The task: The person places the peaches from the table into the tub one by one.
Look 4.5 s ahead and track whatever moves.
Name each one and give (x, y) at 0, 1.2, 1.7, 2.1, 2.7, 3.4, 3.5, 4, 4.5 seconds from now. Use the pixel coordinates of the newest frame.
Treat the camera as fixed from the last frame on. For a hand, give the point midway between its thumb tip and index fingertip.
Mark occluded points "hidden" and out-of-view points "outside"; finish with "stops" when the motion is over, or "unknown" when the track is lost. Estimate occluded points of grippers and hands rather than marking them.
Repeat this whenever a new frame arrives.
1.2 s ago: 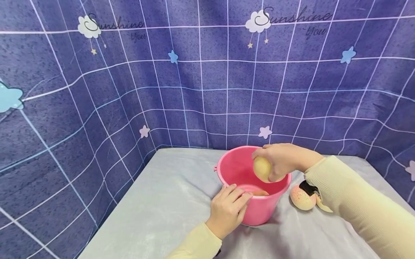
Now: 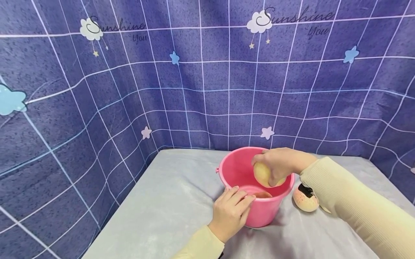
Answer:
yellow peach: (266, 174) (266, 194) stops
right hand: (259, 177) (252, 172) (258, 173) (269, 174) (285, 179) (291, 183) (293, 183) (302, 188) (300, 193)

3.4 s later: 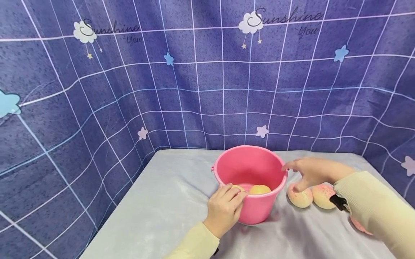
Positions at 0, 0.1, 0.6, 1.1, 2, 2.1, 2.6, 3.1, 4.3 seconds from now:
right hand: (283, 180) (285, 180) (294, 185) (292, 189) (284, 189) (283, 190) (282, 194) (284, 198) (284, 197)

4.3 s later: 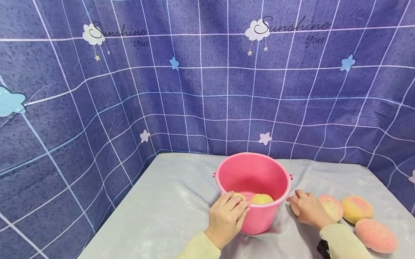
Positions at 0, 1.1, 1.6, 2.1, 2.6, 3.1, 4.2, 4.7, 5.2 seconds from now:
cream and red speckled peach: (302, 206) (302, 206) (301, 205) (308, 199) (319, 197) (319, 196) (313, 186) (317, 181) (309, 179)
right hand: (287, 206) (288, 208) (288, 208) (295, 200) (307, 198) (307, 198) (302, 189) (306, 184) (299, 182)

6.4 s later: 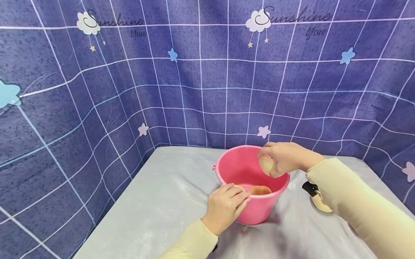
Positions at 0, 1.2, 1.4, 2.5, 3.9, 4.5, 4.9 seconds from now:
cream and red speckled peach: (270, 164) (259, 168) (258, 170) (255, 173) (251, 170) (251, 174) (246, 179)
right hand: (262, 166) (250, 170) (249, 172) (247, 174) (241, 172) (241, 171) (246, 171)

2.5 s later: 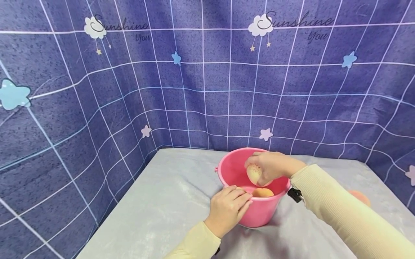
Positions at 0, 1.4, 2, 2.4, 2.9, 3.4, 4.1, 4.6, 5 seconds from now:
cream and red speckled peach: (257, 174) (253, 171) (253, 176) (248, 181) stops
right hand: (249, 176) (244, 174) (243, 173) (248, 172) (273, 167) (290, 170) (294, 181) (295, 197) (311, 205)

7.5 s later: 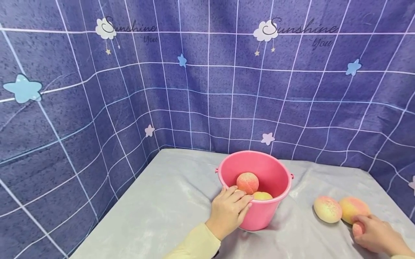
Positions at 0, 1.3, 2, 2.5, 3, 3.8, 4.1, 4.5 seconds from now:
pink peach: (370, 235) (364, 217) (348, 196) (344, 190) (341, 182) (324, 171) (319, 169) (312, 168)
right hand: (349, 225) (342, 205) (329, 191) (324, 187) (322, 181) (306, 170) (301, 169) (294, 167)

